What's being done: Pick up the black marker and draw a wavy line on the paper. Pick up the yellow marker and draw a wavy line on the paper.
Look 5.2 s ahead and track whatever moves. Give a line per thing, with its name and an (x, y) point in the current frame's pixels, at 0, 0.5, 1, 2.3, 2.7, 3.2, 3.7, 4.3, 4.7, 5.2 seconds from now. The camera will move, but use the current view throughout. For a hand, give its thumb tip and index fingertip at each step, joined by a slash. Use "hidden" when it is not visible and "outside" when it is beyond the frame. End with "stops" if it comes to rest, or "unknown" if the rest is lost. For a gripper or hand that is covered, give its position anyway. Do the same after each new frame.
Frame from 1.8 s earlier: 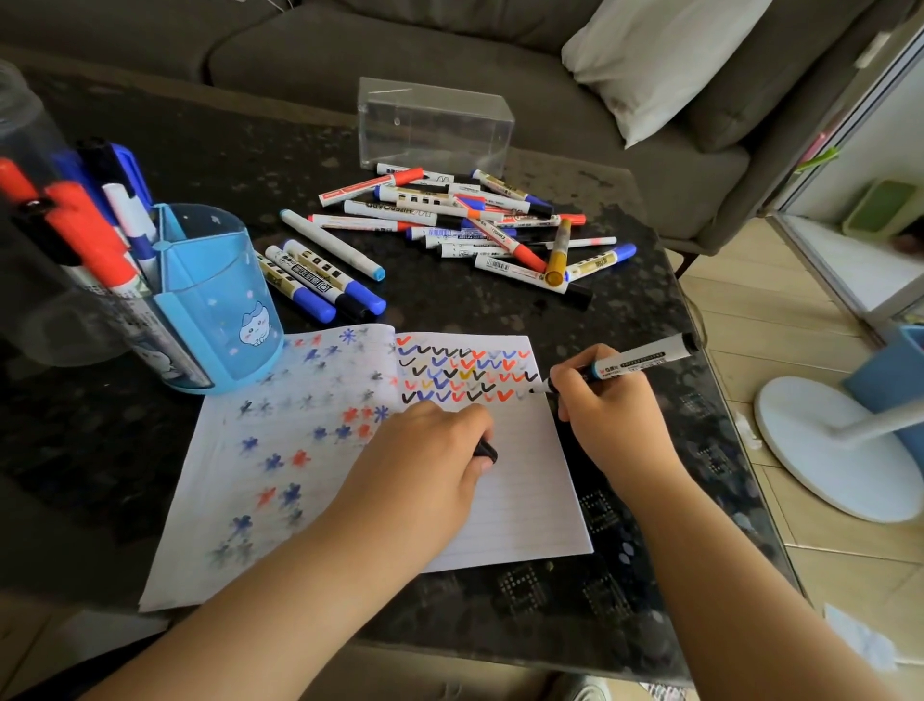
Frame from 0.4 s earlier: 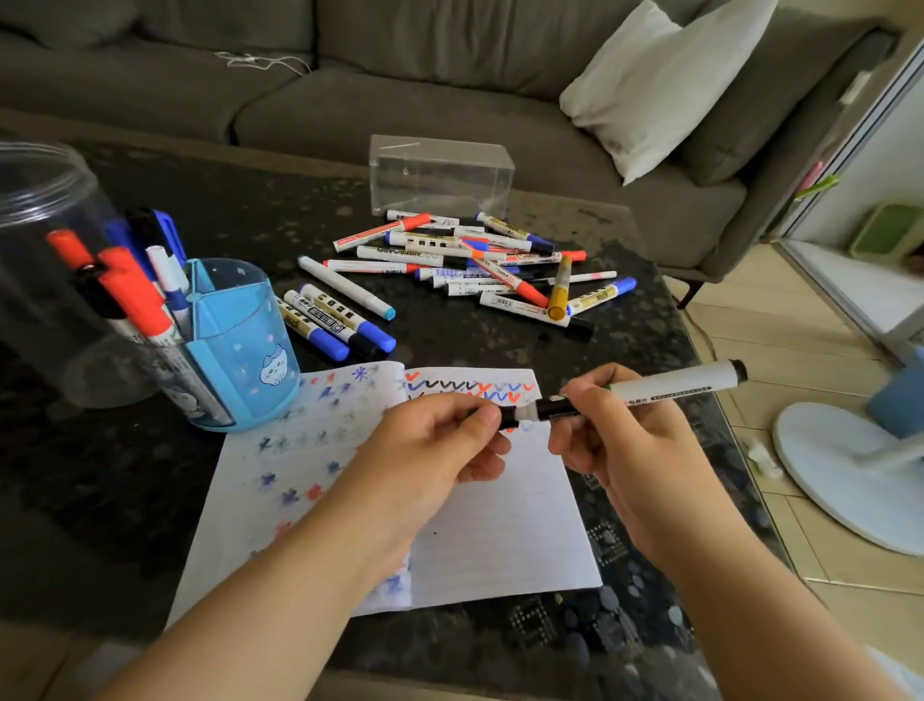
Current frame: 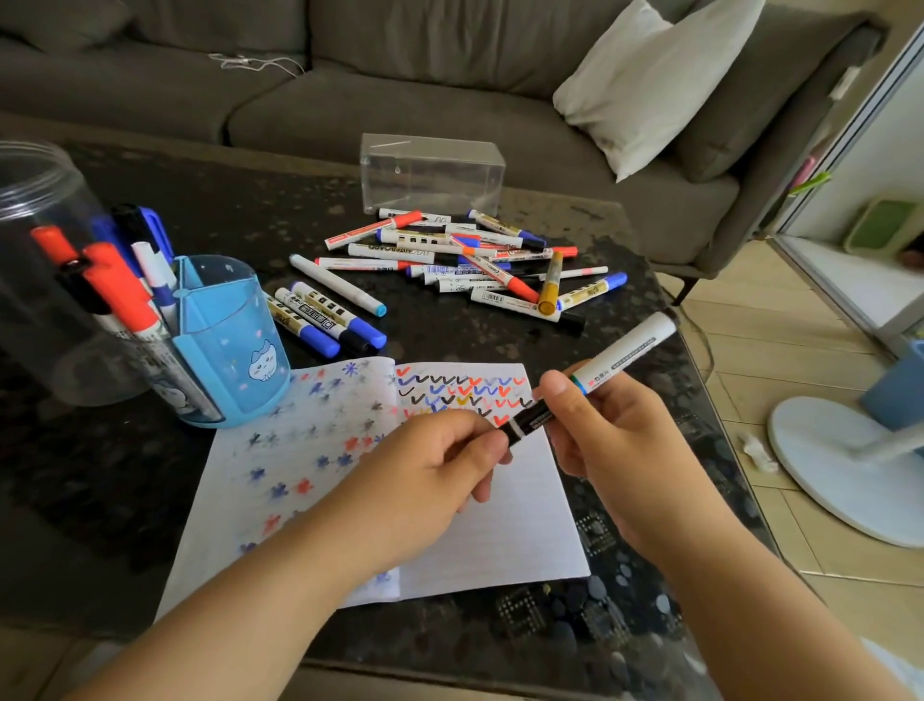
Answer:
black marker with white barrel: (592, 374) (565, 381) (535, 374) hidden hidden hidden hidden hidden hidden hidden
black marker cap: (508, 434) (468, 417) (432, 395) hidden hidden hidden hidden hidden hidden hidden
yellow marker: (552, 283) (552, 283) (552, 283) (552, 283) (552, 283) (552, 283) (549, 272) (539, 415) (513, 484) (487, 476)
yellow marker cap: (549, 299) (549, 299) (549, 299) (549, 299) (549, 299) (549, 299) (560, 317) (586, 359) (498, 387) (458, 389)
left hand: (503, 427)/(515, 461) (481, 415)/(485, 439) (411, 396)/(408, 344) unknown
right hand: (546, 378)/(533, 404) (515, 376)/(500, 404) (541, 361)/(520, 365) outside (173, 553)/(157, 537) (524, 372)/(528, 348) (528, 297)/(540, 272) (562, 364)/(541, 370) (497, 397)/(455, 424) (463, 408)/(450, 461)

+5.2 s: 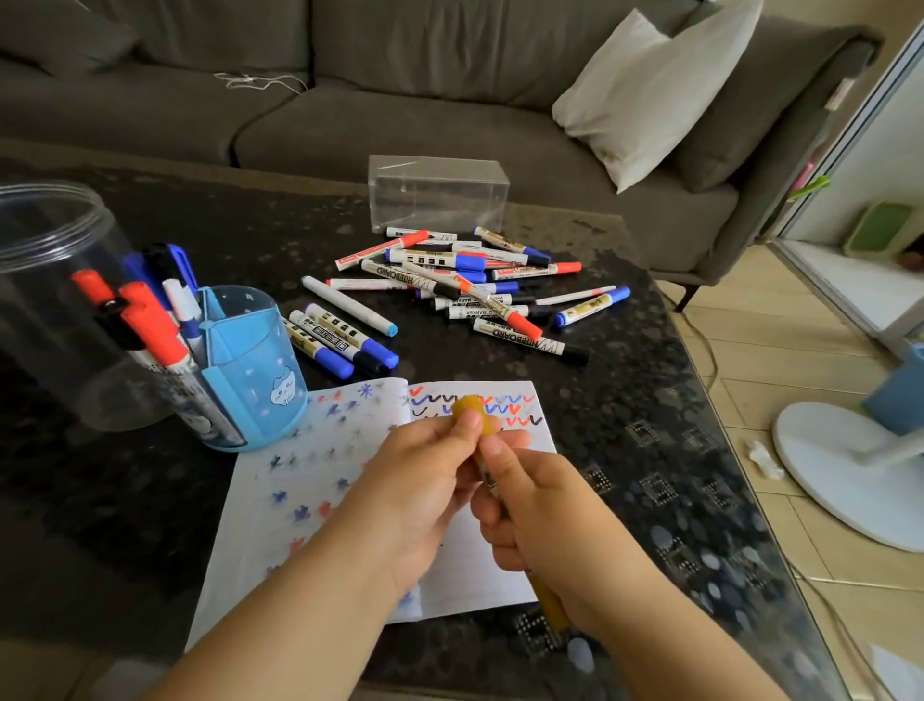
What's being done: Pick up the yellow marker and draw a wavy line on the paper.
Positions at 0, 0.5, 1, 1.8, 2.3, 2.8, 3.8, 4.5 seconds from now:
yellow marker: (504, 499) (550, 500) (624, 421) (609, 427) (619, 425) (636, 401) (551, 411) (355, 384)
yellow marker cap: (474, 415) (415, 397) (464, 441) (477, 470) (476, 470) (477, 415) (482, 435) (333, 363)
left hand: (477, 411)/(513, 427) (427, 376)/(436, 393) (482, 442)/(479, 445) (497, 471)/(491, 464) (495, 472)/(490, 459) (476, 424)/(485, 406) (498, 426)/(514, 430) (340, 376)/(338, 365)
right hand: (479, 433)/(468, 485) (527, 438)/(502, 417) (559, 401)/(547, 393) (550, 417)/(547, 424) (565, 413)/(560, 420) (592, 377)/(566, 398) (521, 386)/(524, 433) (344, 407)/(344, 389)

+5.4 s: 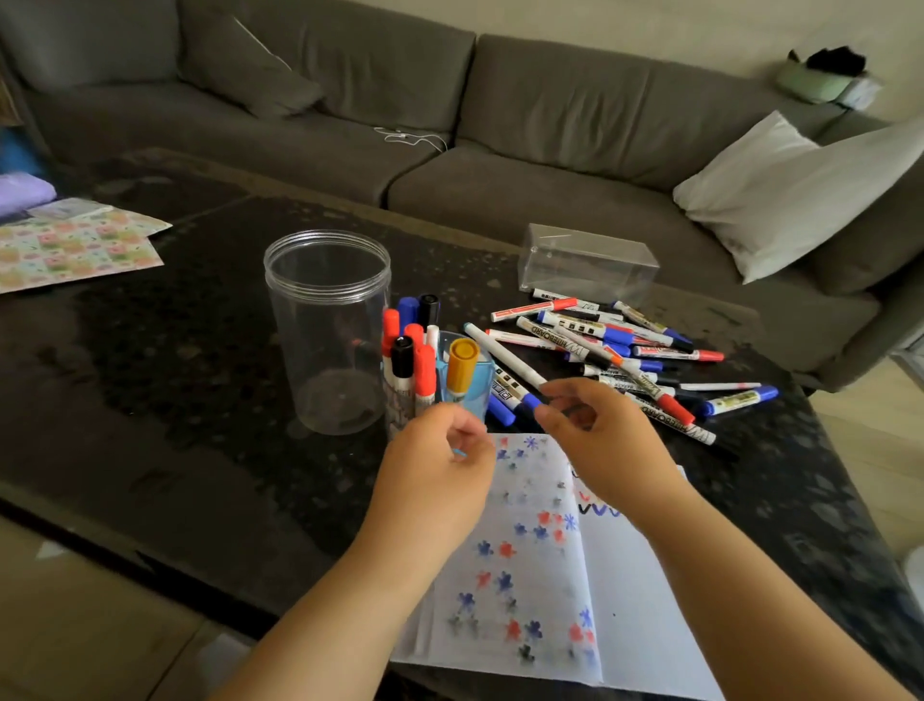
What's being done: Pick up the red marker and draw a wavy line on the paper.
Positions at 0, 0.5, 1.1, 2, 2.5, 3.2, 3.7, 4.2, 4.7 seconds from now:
red marker: (655, 393) (655, 393) (670, 391) (740, 588) (720, 600) (730, 524) (659, 524) (664, 526) (759, 497)
red marker cap: (677, 411) (677, 411) (700, 406) (702, 488) (613, 461) (573, 478) (549, 480) (550, 483) (604, 467)
left hand: (481, 427)/(491, 429) (599, 460)/(599, 448) (625, 454)/(624, 441) (700, 476)/(747, 498) (630, 445)/(631, 450) (592, 478)/(586, 487) (571, 484)/(565, 494) (571, 490)/(564, 497) (600, 469)/(610, 462)
right hand: (535, 405)/(532, 386) (697, 450)/(713, 422) (694, 402)/(697, 399) (726, 487)/(707, 533) (691, 532)/(671, 564) (677, 479)/(637, 500) (602, 511)/(613, 527) (611, 516)/(621, 531) (711, 464)/(688, 484)

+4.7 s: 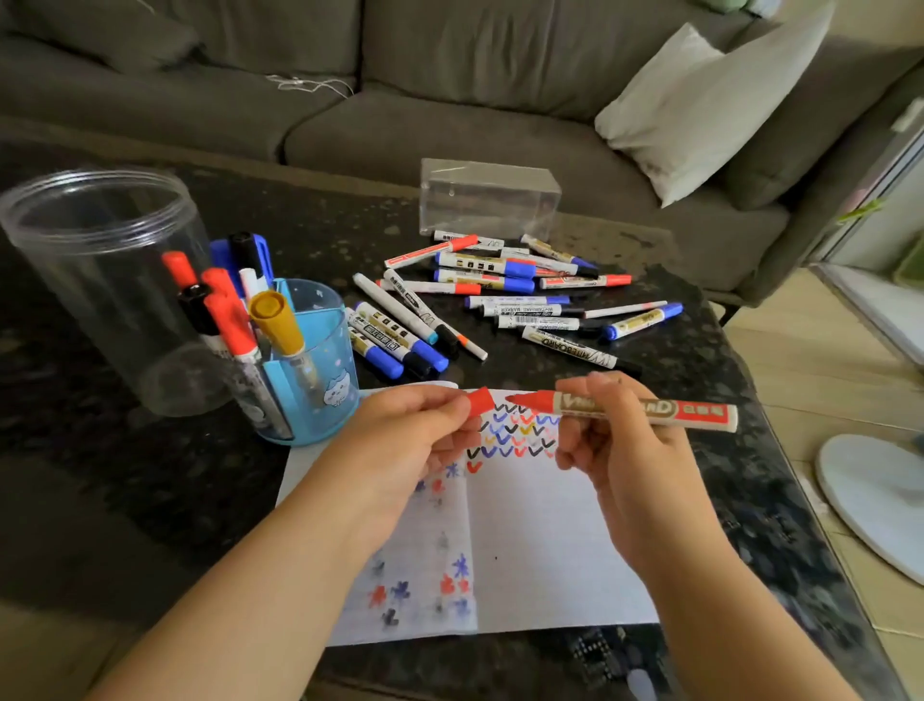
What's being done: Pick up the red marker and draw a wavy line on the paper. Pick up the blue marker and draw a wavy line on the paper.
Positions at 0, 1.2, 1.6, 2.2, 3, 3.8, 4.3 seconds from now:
red marker: (625, 409) (576, 416) (489, 421) (328, 247) (320, 342) stops
red marker cap: (475, 403) (509, 431) (435, 414) (359, 188) (303, 307) stops
blue marker: (370, 353) (370, 353) (370, 353) (370, 353) (373, 355) (592, 434) (609, 496)
blue marker cap: (385, 363) (385, 363) (385, 363) (385, 363) (383, 360) (591, 341) (570, 403)
left hand: (469, 406)/(479, 397) (528, 422)/(529, 439) (456, 412)/(460, 411) (289, 376)/(278, 356) (327, 378)/(322, 378) (437, 391)/(449, 394) (562, 388)/(607, 417)
right hand: (578, 382)/(555, 407) (570, 385)/(552, 434) (484, 442)/(478, 387) (327, 241)/(320, 247) (384, 363)/(396, 354) (569, 345)/(562, 351) (598, 401)/(562, 452)

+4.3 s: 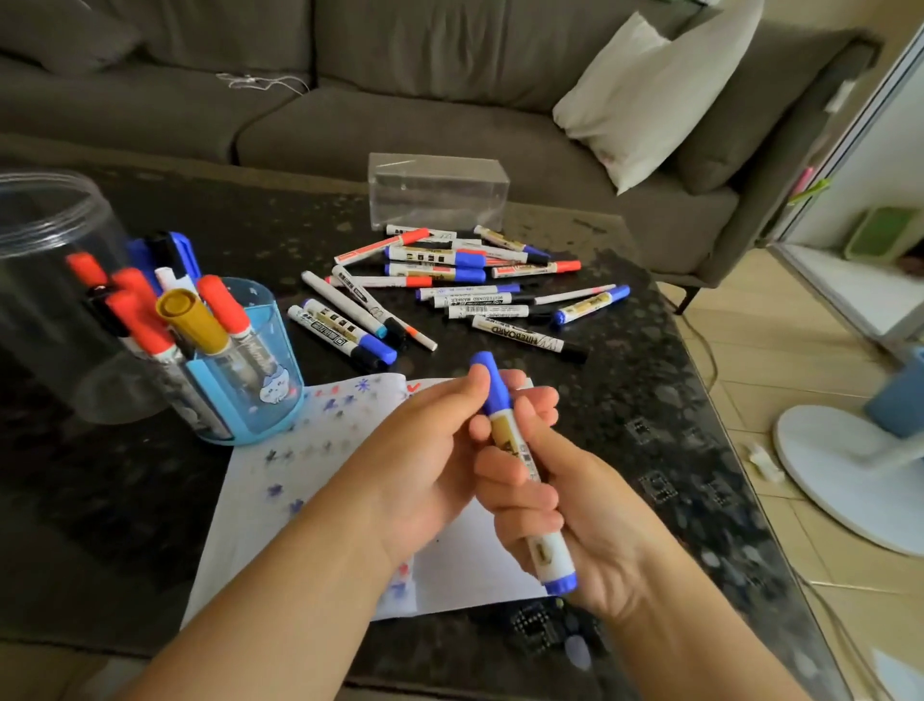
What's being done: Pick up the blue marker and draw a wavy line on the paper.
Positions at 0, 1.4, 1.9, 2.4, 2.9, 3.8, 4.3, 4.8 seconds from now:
blue marker: (523, 470) (476, 446) (469, 439) (485, 445) (519, 528) (492, 502) (477, 544) (452, 555)
blue marker cap: (491, 383) (454, 409) (447, 401) (462, 418) (475, 412) (452, 454) (429, 487) (399, 466)
left hand: (488, 370)/(533, 396) (454, 397)/(482, 411) (446, 380)/(470, 393) (460, 397)/(471, 418) (480, 392)/(514, 424) (469, 425)/(498, 451) (418, 419)/(480, 480) (481, 550)/(413, 600)
right hand: (514, 379)/(475, 430) (458, 428)/(465, 469) (448, 427)/(452, 465) (468, 436)/(481, 478) (511, 424)/(451, 487) (453, 486)/(488, 525) (416, 527)/(440, 585) (428, 622)/(497, 609)

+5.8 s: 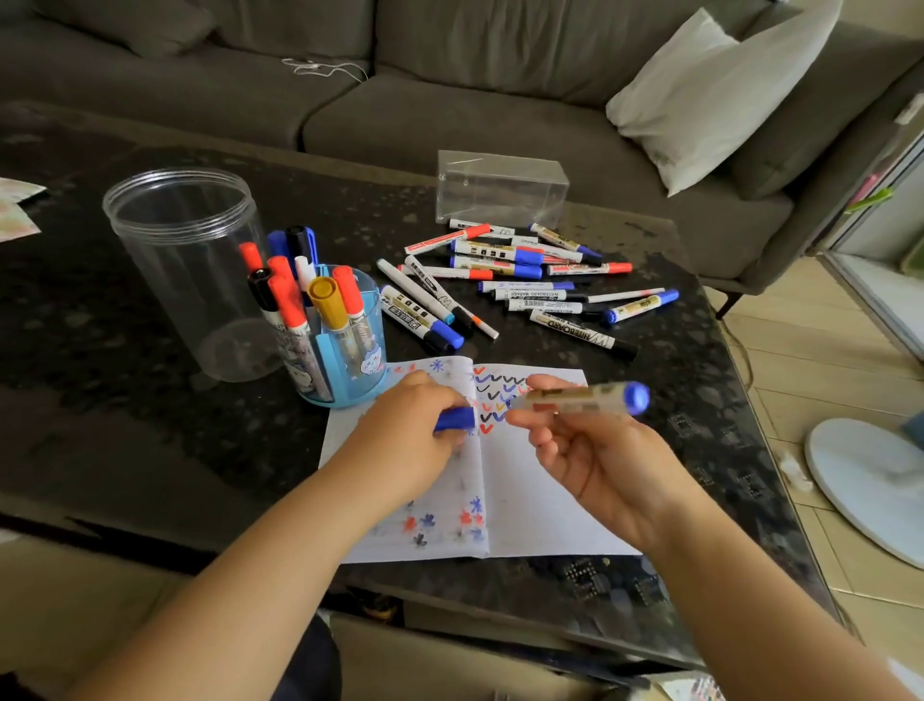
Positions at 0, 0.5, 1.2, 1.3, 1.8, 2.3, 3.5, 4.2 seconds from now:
blue marker: (580, 399) (573, 404) (564, 419) (566, 418) (589, 400) (664, 428) (641, 460) (381, 486)
blue marker cap: (455, 419) (468, 425) (462, 431) (462, 432) (471, 395) (532, 431) (578, 462) (243, 519)
left hand: (463, 422)/(473, 393) (473, 422)/(478, 407) (463, 428)/(471, 412) (463, 428)/(471, 412) (484, 393)/(492, 378) (546, 441)/(561, 429) (612, 478)/(576, 464) (166, 528)/(174, 479)
right hand: (541, 410)/(523, 390) (519, 388)/(518, 407) (515, 409)/(539, 429) (517, 409)/(540, 429) (542, 383)/(546, 398) (631, 412)/(643, 441) (663, 422)/(676, 460) (413, 464)/(415, 462)

